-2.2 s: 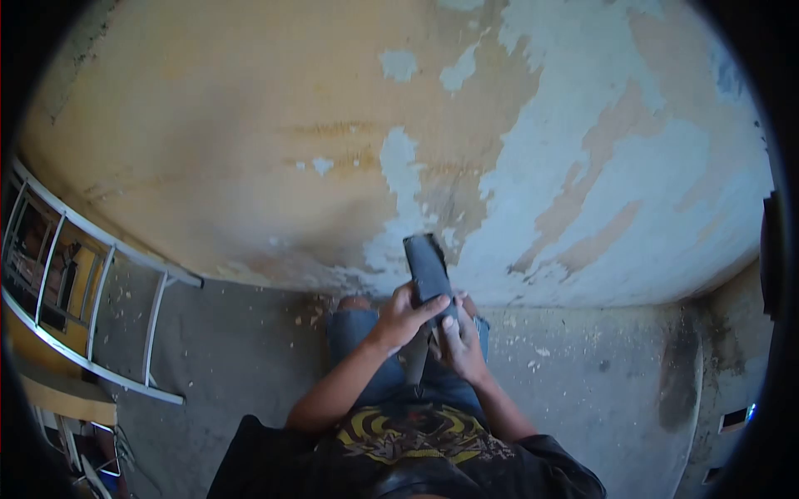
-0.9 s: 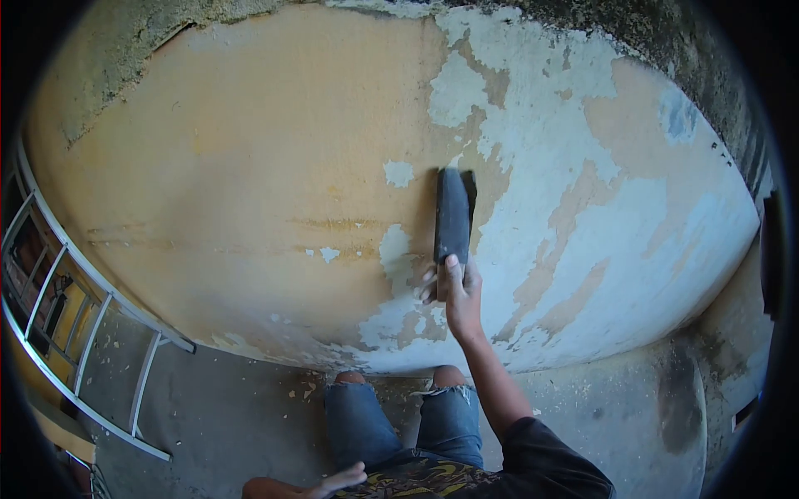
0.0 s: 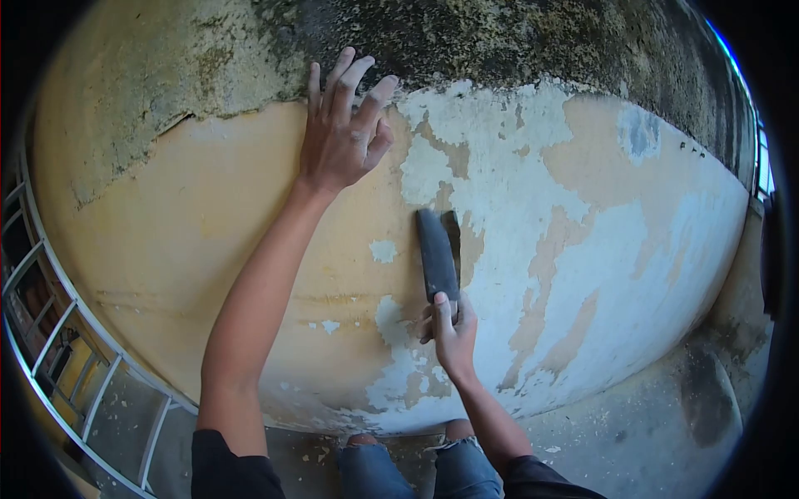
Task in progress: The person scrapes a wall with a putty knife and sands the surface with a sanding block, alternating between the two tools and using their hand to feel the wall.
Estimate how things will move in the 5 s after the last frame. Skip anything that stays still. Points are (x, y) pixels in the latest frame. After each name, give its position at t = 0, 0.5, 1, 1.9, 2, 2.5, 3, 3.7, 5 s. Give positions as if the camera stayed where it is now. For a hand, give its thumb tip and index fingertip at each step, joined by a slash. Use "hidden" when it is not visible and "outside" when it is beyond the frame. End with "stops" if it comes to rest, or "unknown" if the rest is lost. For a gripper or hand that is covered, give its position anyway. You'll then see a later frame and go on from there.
dark folded sandpaper sheet: (437, 256) (430, 210) (426, 243) (426, 241) (434, 198) (423, 246) (422, 235) (462, 306) (424, 396)
pale rectangular sanding block: hidden (451, 249) (446, 273) (446, 269) (455, 244) (444, 265) (443, 254) hidden (448, 396)
left hand: (379, 119)/(393, 78) (384, 126)/(396, 83) (383, 127)/(401, 86) (385, 132)/(394, 83) (387, 132)/(395, 85) (386, 129)/(395, 85) (381, 123)/(396, 81) (379, 223)/(419, 206) (381, 276)/(338, 230)
right hand: (442, 286)/(436, 299) (433, 260)/(431, 276) (430, 288)/(428, 299) (430, 277)/(427, 290) (436, 242)/(432, 258) (428, 277)/(428, 289) (425, 269)/(428, 283) (466, 345)/(463, 352) (454, 423)/(460, 424)

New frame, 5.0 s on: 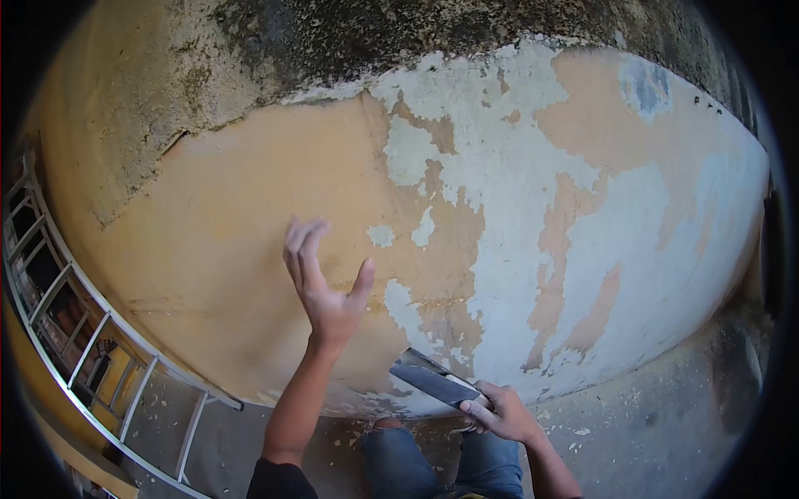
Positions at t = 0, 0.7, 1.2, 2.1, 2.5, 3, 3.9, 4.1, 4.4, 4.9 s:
dark folded sandpaper sheet: (432, 380) (469, 374) (442, 403) (417, 441) (429, 443) stops
pale rectangular sanding block: (457, 380) (487, 378) (473, 328) (417, 172) (408, 151) (391, 173) (408, 169) (399, 215) (418, 208) (398, 229)
left hand: (371, 262)/(321, 221) (385, 166)/(334, 135) (427, 416)/(450, 397) (432, 447)/(438, 450) (441, 452)/(442, 457) stops
right hand: (461, 409)/(469, 409) (485, 400)/(491, 406) (466, 424)/(468, 421) (421, 175)/(425, 154) (405, 155)/(412, 131) (395, 179)/(398, 159) (415, 190)/(406, 161) (411, 222)/(404, 198) (427, 226)/(423, 201) (411, 235)/(410, 217)

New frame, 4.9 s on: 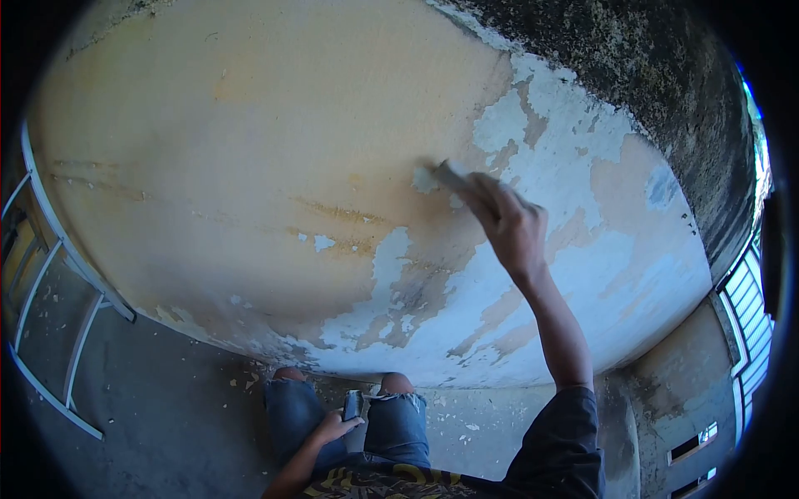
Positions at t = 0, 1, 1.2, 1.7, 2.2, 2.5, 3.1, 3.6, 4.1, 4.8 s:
pale rectangular sanding block: (458, 185) (445, 178) (445, 178) (461, 200) (508, 128) (415, 244) (456, 217) (460, 207) (448, 204) (453, 196)
right hand: (469, 197)/(478, 181) (447, 187)/(461, 174) (446, 186)/(461, 175) (463, 213)/(474, 199) (511, 141)/(515, 138) (402, 252)/(433, 216) (458, 235)/(427, 163) (466, 224)/(430, 159) (446, 217)/(430, 158) (427, 147)/(427, 155)

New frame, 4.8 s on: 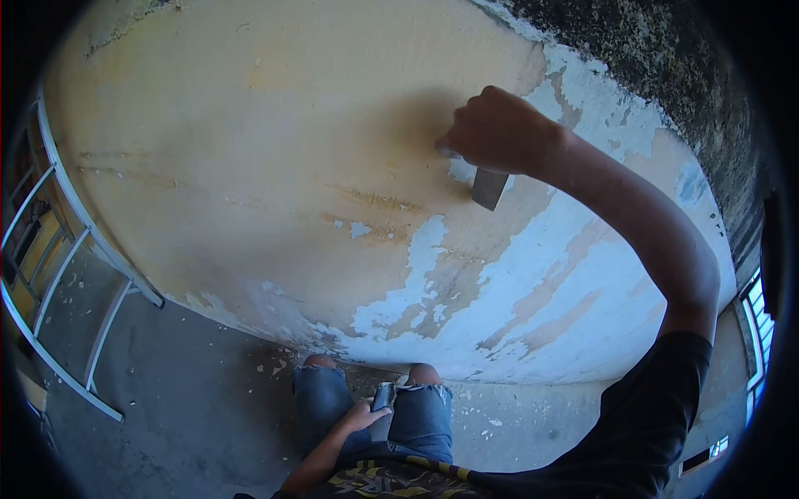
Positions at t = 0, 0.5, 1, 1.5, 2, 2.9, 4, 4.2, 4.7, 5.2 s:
pale rectangular sanding block: (491, 185) (512, 186) (519, 175) (505, 219) (493, 200) (482, 213) (476, 212) (476, 214) (472, 215) (523, 204)
right hand: (464, 136)/(465, 144) (463, 134)/(473, 146) (490, 124)/(499, 130) (490, 184)/(524, 185) (476, 157)/(501, 153) (477, 153)/(489, 158) (478, 150)/(486, 162) (475, 153)/(486, 163) (473, 153)/(475, 163) (530, 142)/(543, 160)

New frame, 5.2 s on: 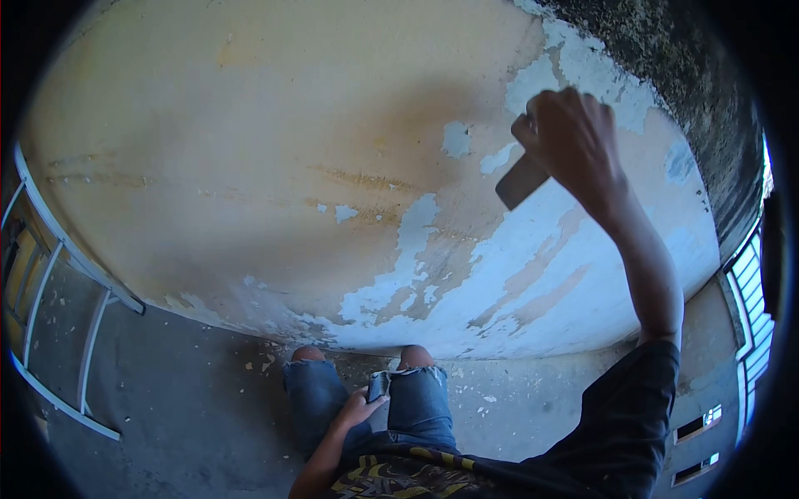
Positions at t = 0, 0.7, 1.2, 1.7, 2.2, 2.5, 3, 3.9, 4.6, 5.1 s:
dark folded sandpaper sheet: (376, 387) (378, 388) (377, 387) (351, 377) (352, 390) (357, 386) (383, 383) (376, 381) (388, 373) (364, 376)
pale rectangular sanding block: (523, 180) (472, 194) (486, 190) (397, 402) (384, 392) (386, 393) (399, 388) (391, 383) (404, 374) hidden
left hand: (386, 399)/(380, 397) (386, 399)/(381, 398) (384, 399)/(378, 397) (364, 393)/(370, 381) (362, 401)/(370, 386) (373, 399)/(376, 384) (313, 451)/(318, 398) (286, 320)/(288, 292) (387, 389)/(380, 367) (376, 382)/(369, 367)
right hand: (530, 115)/(544, 135) (484, 134)/(495, 144) (521, 137)/(527, 146) (410, 391)/(402, 407) (389, 396)/(392, 397) (393, 400)/(390, 399) (399, 401)/(391, 394) (393, 396)/(383, 391) (404, 396)/(394, 382) (392, 393)/(378, 392)

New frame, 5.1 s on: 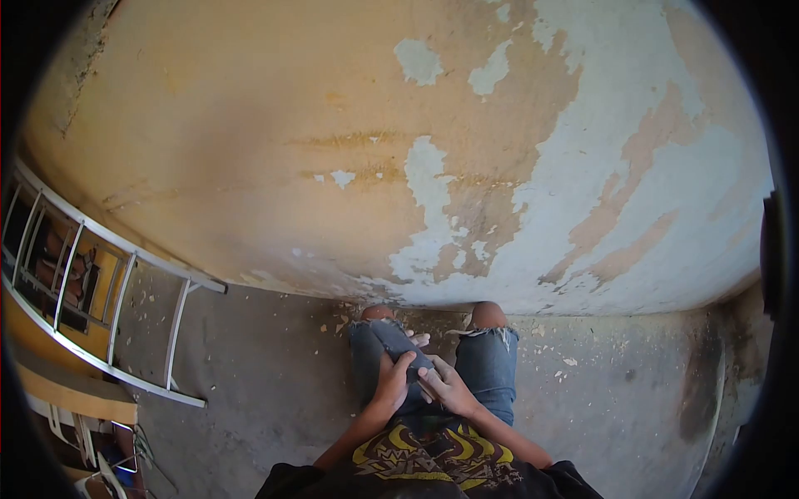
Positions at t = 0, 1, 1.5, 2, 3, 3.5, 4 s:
dark folded sandpaper sheet: (399, 346) (401, 347) (416, 342) (445, 267) (439, 201) (451, 228) (453, 240)
pale rectangular sanding block: hidden hidden (439, 347) (446, 306) (458, 208) (467, 234) (469, 243)
left hand: (414, 352)/(410, 335) (417, 361)/(415, 352) (427, 362)/(424, 335) (437, 76)/(444, 4) (428, 66)/(447, 6) (421, 58)/(451, 5) (423, 55)/(455, 3)
right hand: (423, 368)/(415, 363) (426, 372)/(429, 365) (431, 363)/(431, 346) (446, 284)/(442, 278) (442, 229)/(433, 228) (451, 251)/(442, 245) (454, 262)/(448, 252)

